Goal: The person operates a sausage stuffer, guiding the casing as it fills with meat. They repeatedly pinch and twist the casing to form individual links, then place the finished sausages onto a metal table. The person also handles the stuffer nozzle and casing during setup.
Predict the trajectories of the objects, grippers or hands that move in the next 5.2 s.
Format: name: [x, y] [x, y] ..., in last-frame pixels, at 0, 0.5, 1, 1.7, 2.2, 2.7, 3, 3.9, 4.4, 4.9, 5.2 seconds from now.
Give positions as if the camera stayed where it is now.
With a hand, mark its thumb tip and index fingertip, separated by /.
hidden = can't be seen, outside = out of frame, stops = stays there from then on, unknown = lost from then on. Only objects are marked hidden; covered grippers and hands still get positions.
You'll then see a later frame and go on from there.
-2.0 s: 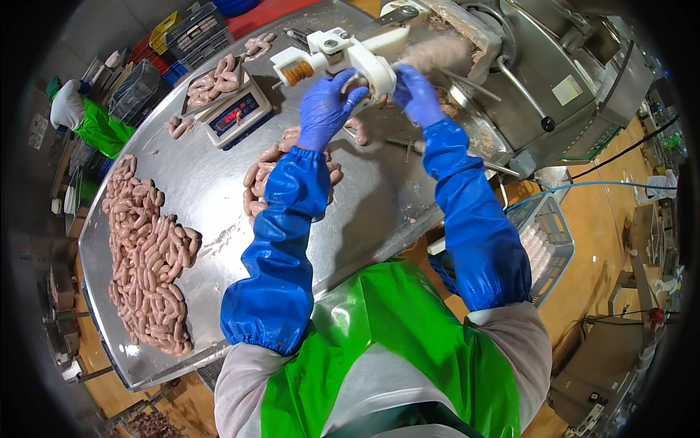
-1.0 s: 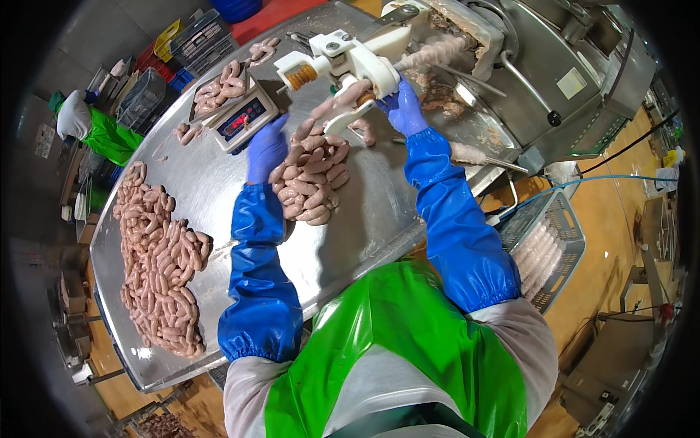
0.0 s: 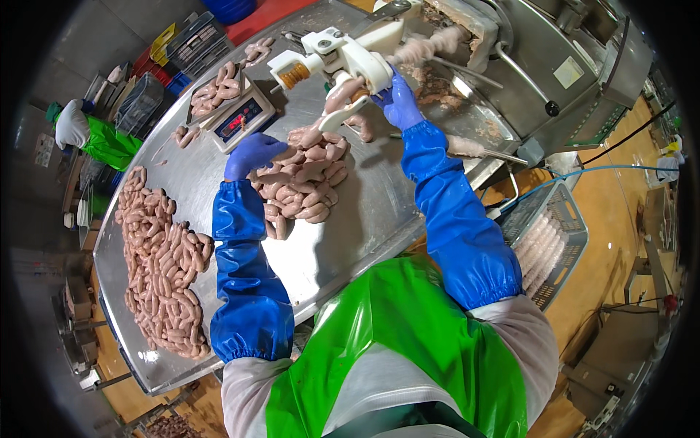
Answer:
string of linked sausages: [304, 177] [277, 176] [307, 175] [271, 179] [313, 177] [302, 180] [305, 178] [307, 176] [308, 179] [271, 181] [312, 176]
left hand: [288, 143]/[282, 141] [366, 89]/[352, 67] [305, 122]/[304, 119] [366, 88]/[356, 72] [313, 111]/[308, 98] [287, 153]/[287, 149] [289, 138]/[285, 122] [297, 126]/[293, 111] [311, 121]/[312, 118] [361, 90]/[351, 73] [316, 117]/[317, 120]
right hand: [390, 67]/[379, 64] [444, 50]/[435, 47] [388, 64]/[380, 65] [395, 65]/[382, 63] [387, 66]/[373, 62] [458, 48]/[449, 42] [437, 56]/[431, 55] [429, 62]/[420, 59] [392, 67]/[381, 65] [404, 65]/[395, 63] [442, 52]/[432, 50]

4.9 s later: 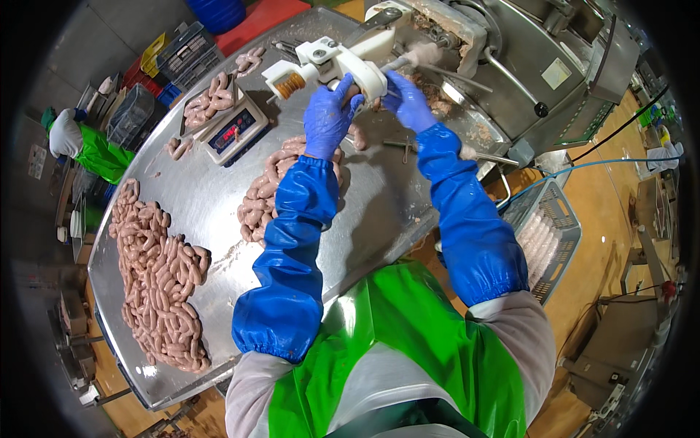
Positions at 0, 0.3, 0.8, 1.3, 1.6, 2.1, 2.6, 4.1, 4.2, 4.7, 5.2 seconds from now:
string of linked sausages: [268, 192] [308, 185] [269, 195] [306, 189] [275, 181] [309, 181] [324, 175] [306, 181] [309, 180] [260, 209] [192, 270]
pinkish sausage casing: [422, 55] [418, 53] [413, 55] [429, 49] [429, 49] [402, 61] [410, 59] hidden hidden hidden hidden
white sausage linker attachment: [340, 64] [340, 64] [340, 64] [340, 64] [340, 64] [340, 64] [344, 64] [305, 87] stops
left hand: [355, 99]/[345, 82] [311, 127]/[312, 130] [357, 98]/[347, 78] [269, 184]/[271, 179] [354, 106]/[348, 86] [283, 138]/[277, 132] [343, 107]/[337, 92] [244, 143]/[247, 146] [259, 169]/[260, 170] [309, 256]/[280, 242] [222, 323]/[192, 318]
right hand: [396, 73]/[387, 71] [432, 59]/[422, 58] [402, 59]/[394, 58] [392, 82]/[382, 80] [386, 73]/[376, 72] [412, 49]/[406, 51] [388, 79]/[379, 81] [405, 142]/[397, 139] [379, 139]/[376, 129] [263, 216]/[265, 192] [215, 304]/[210, 300]

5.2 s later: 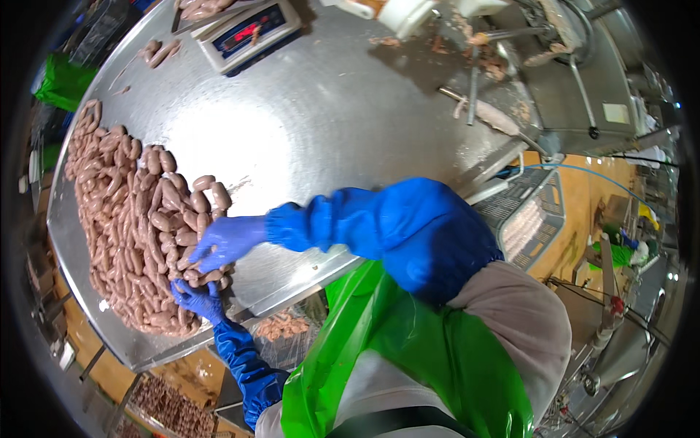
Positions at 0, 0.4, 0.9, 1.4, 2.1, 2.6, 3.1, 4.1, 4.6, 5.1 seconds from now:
metal casing rod: [495, 118] [485, 113] [445, 154] [370, 162] [362, 120] [365, 121] [376, 117] [343, 115] [338, 119] [324, 108]
bunched sausage casing: [495, 118] [483, 112] [441, 152] [374, 153] [379, 95] [375, 103] [391, 93] [363, 83] [535, 36] [517, 24]
left hand: [211, 277]/[176, 277] [240, 262]/[212, 275] [406, 151]/[408, 138] [320, 231]/[295, 240] [319, 192]/[289, 190] [326, 193]/[292, 197] [337, 191]/[299, 197] [313, 165]/[283, 167] [316, 163]/[284, 166] [328, 119]/[327, 134]
right hand: [218, 269]/[206, 261] [517, 144]/[527, 132] [500, 165]/[505, 164] [474, 101]/[470, 90] [418, 89]/[390, 65] [411, 88]/[381, 68] [434, 79]/[399, 56] [445, 56]/[436, 45] [401, 79]/[387, 64] [484, 134]/[490, 120]

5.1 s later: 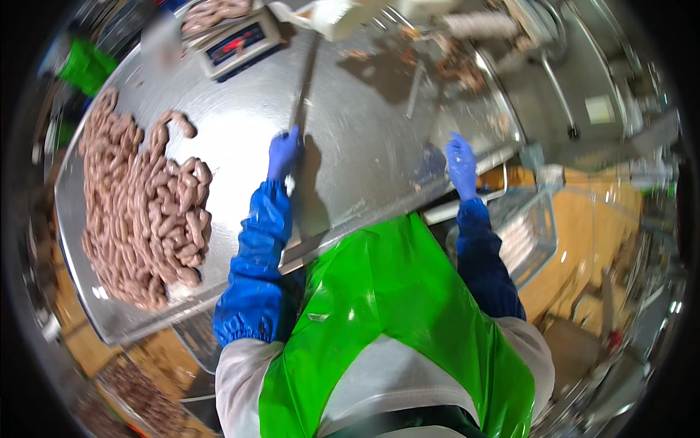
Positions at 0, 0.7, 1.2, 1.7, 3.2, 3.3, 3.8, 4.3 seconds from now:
white bucket: hidden hidden [358, 390] [358, 390] [359, 381] [358, 379] [375, 395] [382, 390]
white plastic scraper: hidden hidden hidden [359, 386] [384, 386] [379, 383] [392, 377] [403, 370]
left hand: [298, 124]/[299, 139] [382, 217]/[389, 195] [336, 321]/[319, 319] [380, 383]/[371, 390] [366, 399]/[364, 394] [364, 396]/[363, 395] [367, 406]/[367, 402] [379, 409]/[378, 406]
right hand: [449, 141]/[456, 127] [427, 174]/[427, 171] [420, 157]/[425, 150] [376, 242]/[371, 237] [376, 388]/[368, 376] [374, 386]/[368, 373] [390, 372]/[384, 371] [405, 366]/[396, 364]

